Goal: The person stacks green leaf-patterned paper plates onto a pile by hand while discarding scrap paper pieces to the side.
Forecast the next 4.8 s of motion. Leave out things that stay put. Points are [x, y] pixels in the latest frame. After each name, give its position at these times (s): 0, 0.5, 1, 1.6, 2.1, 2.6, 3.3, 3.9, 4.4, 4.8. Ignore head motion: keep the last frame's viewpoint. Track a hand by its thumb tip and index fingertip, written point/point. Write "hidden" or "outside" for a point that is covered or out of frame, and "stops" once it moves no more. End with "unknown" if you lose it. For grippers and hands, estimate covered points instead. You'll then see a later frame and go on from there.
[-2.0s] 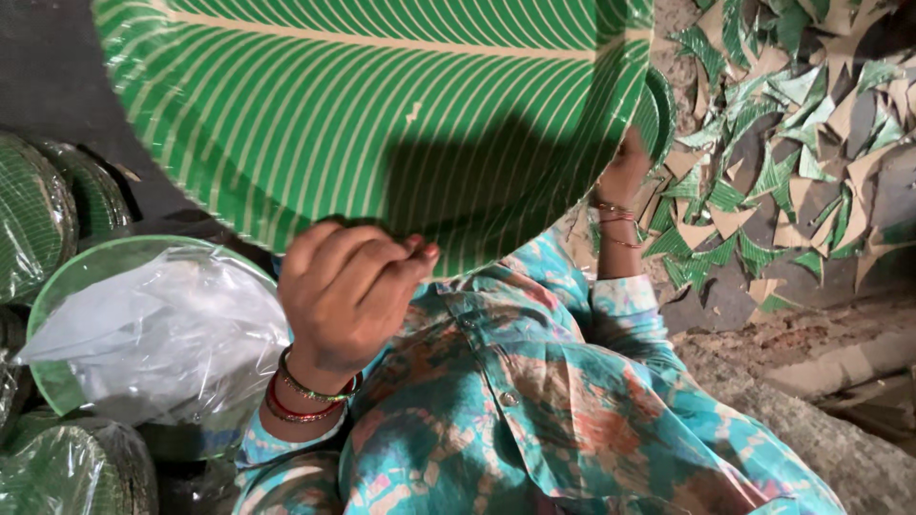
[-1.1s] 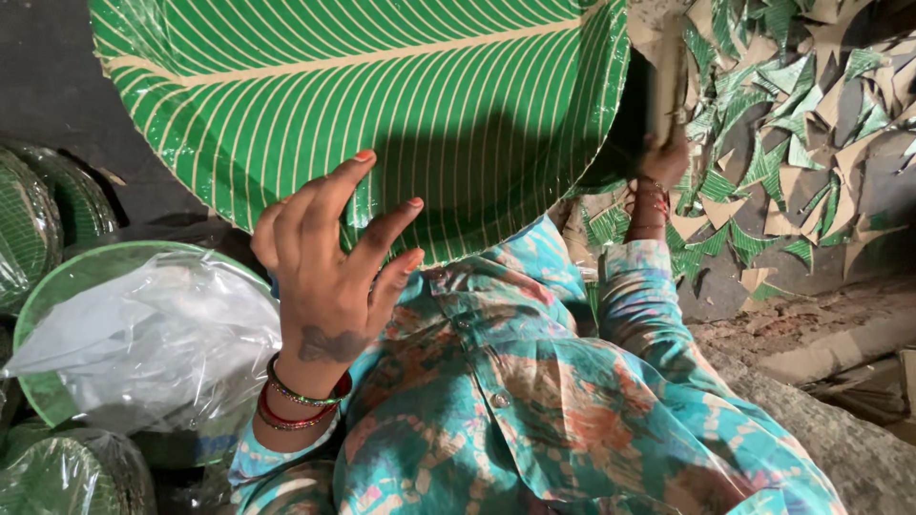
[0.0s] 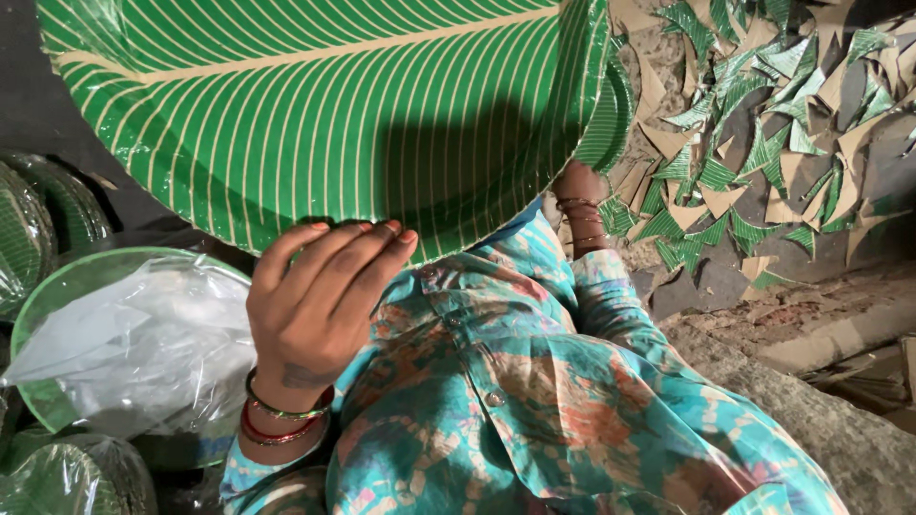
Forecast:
stack of green leaf-patterned paper plates: [322, 86] [325, 107] [342, 91] [338, 106] [315, 100] [336, 80] [322, 78] [331, 92] [338, 91] [319, 92]
green leaf-patterned paper plate: [322, 79] [339, 99] [709, 33] hidden hidden [572, 155] [572, 155] hidden hidden hidden
green leaf-patterned paper plate: hidden hidden [343, 84] [382, 103] [381, 91] [648, 28] [608, 86] [626, 105] [623, 94] [611, 103]
green leaf-patterned paper plate: hidden hidden hidden hidden hidden [336, 80] [322, 78] [331, 92] [338, 91] [319, 92]
left hand: [395, 252]/[402, 237] [407, 282]/[384, 316] [419, 246]/[410, 203] [375, 247]/[361, 275] [418, 242]/[437, 225] [399, 219]/[393, 184] [391, 228]/[384, 197] [401, 225]/[391, 197] [421, 251]/[404, 218] [408, 235]/[394, 216]
right hand: [561, 178]/[567, 171] [578, 122]/[565, 89] [728, 69]/[728, 55] [563, 167]/[573, 139] [645, 113]/[663, 79] [583, 85]/[581, 70] [636, 119]/[631, 117] [638, 122]/[680, 110] [554, 157]/[555, 145] [617, 89]/[684, 39]

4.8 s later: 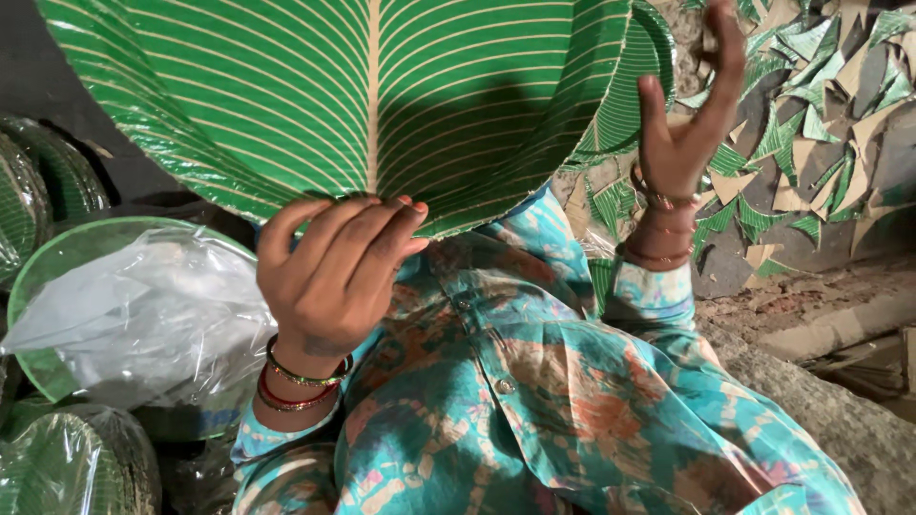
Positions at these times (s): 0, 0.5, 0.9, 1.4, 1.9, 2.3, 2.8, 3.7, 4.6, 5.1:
stack of green leaf-patterned paper plates: [341, 72] [320, 75] [352, 80] [355, 79] [353, 83] [366, 80] [332, 108] [298, 124] [348, 96] [338, 81]
green leaf-patterned paper plate: [341, 72] [499, 68] [716, 37] [732, 70] [699, 62] [619, 97] hidden hidden hidden hidden
green leaf-patterned paper plate: hidden hidden [354, 82] [360, 79] [359, 84] [371, 81] [563, 122] [571, 99] [611, 122] [611, 122]
green leaf-patterned paper plate: hidden hidden hidden hidden hidden hidden hidden [269, 122] [346, 97] [334, 84]
left hand: [427, 226]/[414, 206] [441, 233]/[395, 198] [430, 245]/[406, 203] [434, 253]/[407, 210] [435, 253]/[414, 205] [406, 238]/[439, 206] [444, 288]/[433, 285] [421, 212]/[458, 240] [443, 253]/[452, 215] [432, 255]/[431, 222]
right hand: [643, 80]/[719, 30] [708, 87]/[727, 85] [704, 85]/[709, 73] [698, 101]/[723, 79] [672, 112]/[698, 92] [577, 149]/[583, 129] [601, 160]/[621, 120] [678, 98]/[694, 77] [544, 170]/[556, 172] [560, 186]/[598, 106]

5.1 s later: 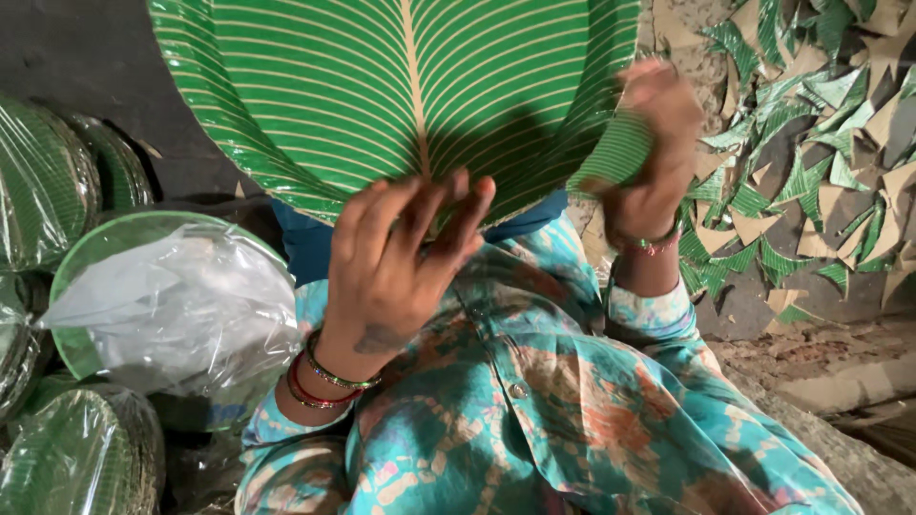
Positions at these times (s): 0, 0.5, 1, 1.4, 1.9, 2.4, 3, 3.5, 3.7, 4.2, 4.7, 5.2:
stack of green leaf-patterned paper plates: [398, 64] [396, 93] [389, 70] [395, 70] [407, 74] [404, 65] [390, 61] [411, 109] [406, 91] [392, 93] [386, 95] [402, 85]
green leaf-patterned paper plate: [398, 64] [402, 94] [736, 58] [649, 118] [649, 118] [649, 118] hidden hidden hidden hidden hidden hidden
green leaf-patterned paper plate: hidden hidden [389, 70] [396, 63] [483, 81] [695, 115] [622, 120] hidden hidden hidden hidden hidden
green leaf-patterned paper plate: hidden hidden hidden hidden hidden [413, 62] [403, 54] [493, 97] [612, 131] [646, 120] stops
green leaf-patterned paper plate: hidden hidden hidden hidden hidden hidden hidden hidden hidden [392, 93] [469, 116] [830, 115]
left hand: [465, 238]/[469, 204] [442, 224]/[424, 257] [465, 233]/[467, 206] [456, 213]/[435, 240] [477, 269]/[500, 256] [493, 258]/[498, 211] [471, 222]/[469, 214] [489, 255]/[495, 284] [483, 319]/[521, 361] [472, 202]/[480, 178] [491, 254]/[495, 268] [500, 231]/[509, 187]
right hand: [588, 187]/[631, 113] [539, 214]/[521, 205] [701, 97]/[702, 77] [549, 169]/[554, 157] [712, 118]/[739, 93] [673, 170]/[692, 170] [558, 181]/[571, 156] [665, 151]/[820, 87] [710, 138]/[776, 124] [565, 200]/[564, 189] [666, 138]/[698, 110] [761, 157]/[782, 158]

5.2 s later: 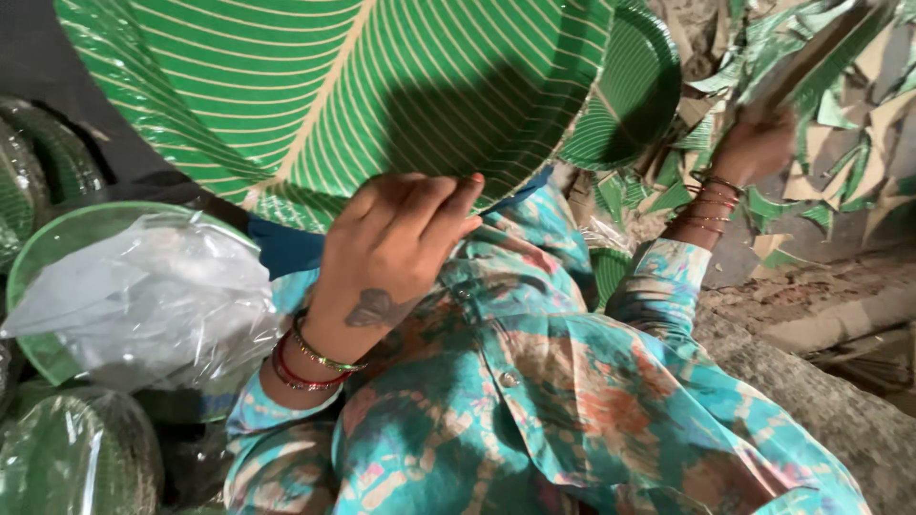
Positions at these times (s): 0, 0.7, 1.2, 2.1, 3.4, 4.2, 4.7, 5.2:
stack of green leaf-patterned paper plates: [336, 72] [317, 69] [316, 85] [331, 86] [333, 88] [307, 86] [284, 115] [333, 92]
green leaf-patterned paper plate: [816, 57] [627, 63] hidden hidden hidden hidden hidden hidden
green leaf-patterned paper plate: [336, 72] [318, 68] [359, 77] [592, 105] [592, 105] hidden hidden hidden
green leaf-patterned paper plate: hidden hidden hidden [331, 86] [768, 34] [618, 54] hidden hidden
green leaf-patterned paper plate: hidden hidden hidden hidden [332, 88] [302, 89] [456, 123] [635, 59]
left hand: [469, 226]/[472, 178] [440, 215]/[450, 179] [454, 244]/[466, 216] [437, 225]/[449, 185] [442, 223]/[398, 162] [406, 220]/[418, 183] [468, 275]/[509, 273] [448, 236]/[444, 182]
right hand: [745, 108]/[767, 108] [564, 132]/[565, 115] [598, 95]/[650, 32] [546, 146]/[546, 128] [740, 79]/[751, 65] [584, 106]/[592, 87] [703, 98]/[710, 73] [579, 126]/[583, 98]

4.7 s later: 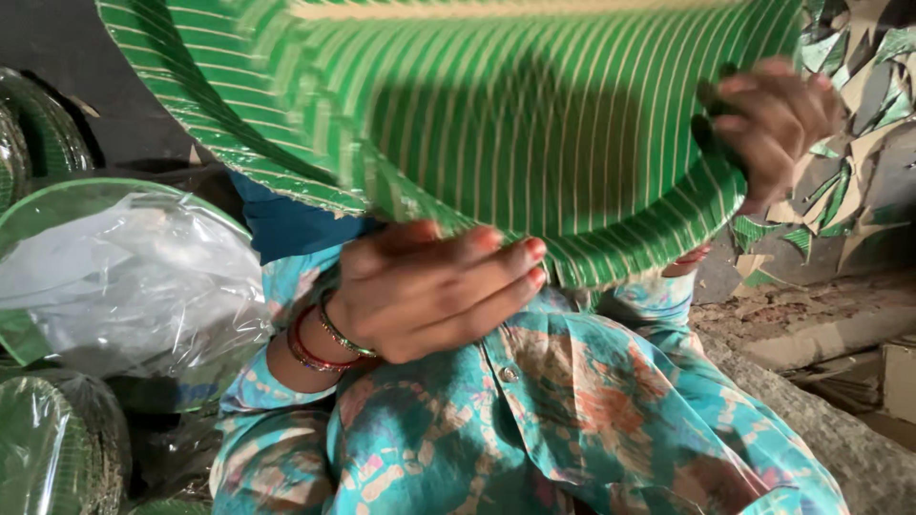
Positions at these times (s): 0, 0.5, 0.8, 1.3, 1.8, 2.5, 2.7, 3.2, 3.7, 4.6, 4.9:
stack of green leaf-patterned paper plates: [336, 79] [376, 66] [366, 67] [362, 57] [379, 75] [378, 49] [370, 52] [379, 62] [353, 87] [354, 63] [359, 61]
green leaf-patterned paper plate: [522, 100] [677, 65] [624, 85] [637, 83] hidden hidden hidden hidden hidden hidden hidden
green leaf-patterned paper plate: hidden [376, 66] [366, 67] [362, 57] [436, 78] [635, 95] [635, 91] [628, 90] hidden hidden hidden
green leaf-patterned paper plate: hidden hidden hidden hidden hidden [379, 49] [371, 51] [380, 62] [525, 106] [616, 102] [619, 92]
left hand: [501, 260]/[544, 261] [473, 223]/[477, 168] [470, 191]/[467, 173] [450, 183]/[454, 195] [453, 222]/[446, 254] [453, 210]/[482, 165] [458, 198]/[483, 156] [446, 189]/[444, 179] [483, 249]/[500, 253] [449, 228]/[458, 179] [446, 216]/[463, 176]
right hand: [731, 111]/[741, 87] [588, 134]/[594, 108] [561, 122]/[568, 109] [560, 138]/[565, 129] [621, 135]/[627, 127] [559, 150]/[573, 121] [566, 147]/[585, 121] [580, 141]/[579, 156] [719, 54]/[742, 36] [613, 155]/[651, 151] [565, 140]/[577, 142]

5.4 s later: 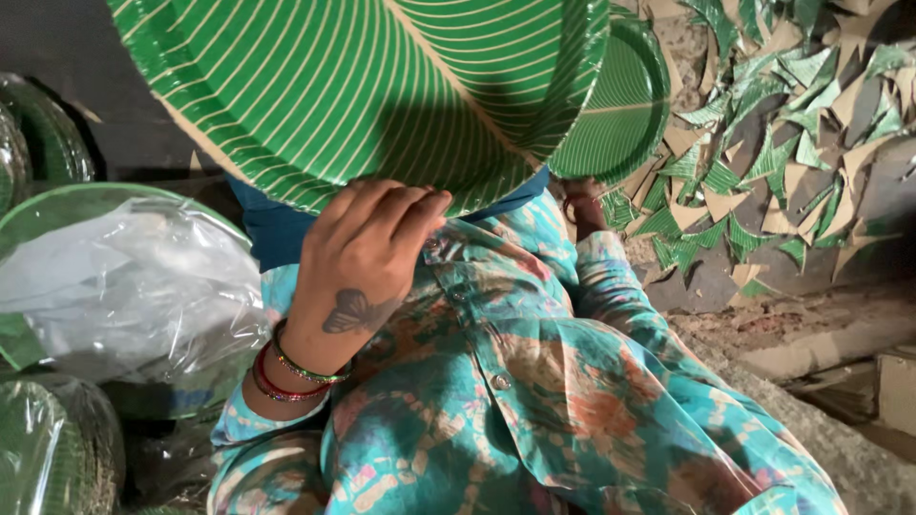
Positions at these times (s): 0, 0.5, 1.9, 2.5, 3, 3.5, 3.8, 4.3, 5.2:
stack of green leaf-patterned paper plates: [361, 64] [365, 74] [352, 83] [361, 76] [379, 81] [361, 96] [357, 90] stops
green leaf-patterned paper plate: [608, 104] [655, 102] [600, 118] hidden hidden hidden hidden hidden hidden
green leaf-patterned paper plate: [361, 64] [365, 74] [717, 44] [633, 78] [642, 132] [642, 132] [642, 132] hidden hidden
green leaf-patterned paper plate: hidden hidden [352, 83] [361, 76] [417, 75] [416, 88] [672, 36] [616, 102] hidden
green leaf-patterned paper plate: hidden hidden hidden hidden hidden hidden [357, 90] [352, 88] [488, 98]
left hand: [431, 216]/[437, 193] [438, 227]/[444, 191] [466, 239]/[456, 186] [451, 204]/[455, 186] [442, 212]/[454, 194] [465, 203]/[474, 203] [433, 185]/[436, 144] [454, 207]/[452, 183] [440, 209]/[455, 199]
right hand: [554, 159]/[580, 145] [537, 154]/[567, 130] [666, 71]/[660, 41] [561, 150]/[570, 141] [546, 159]/[549, 155] [640, 102]/[632, 83] [678, 60]/[675, 41] [552, 159]/[546, 147] [636, 95]/[657, 78]

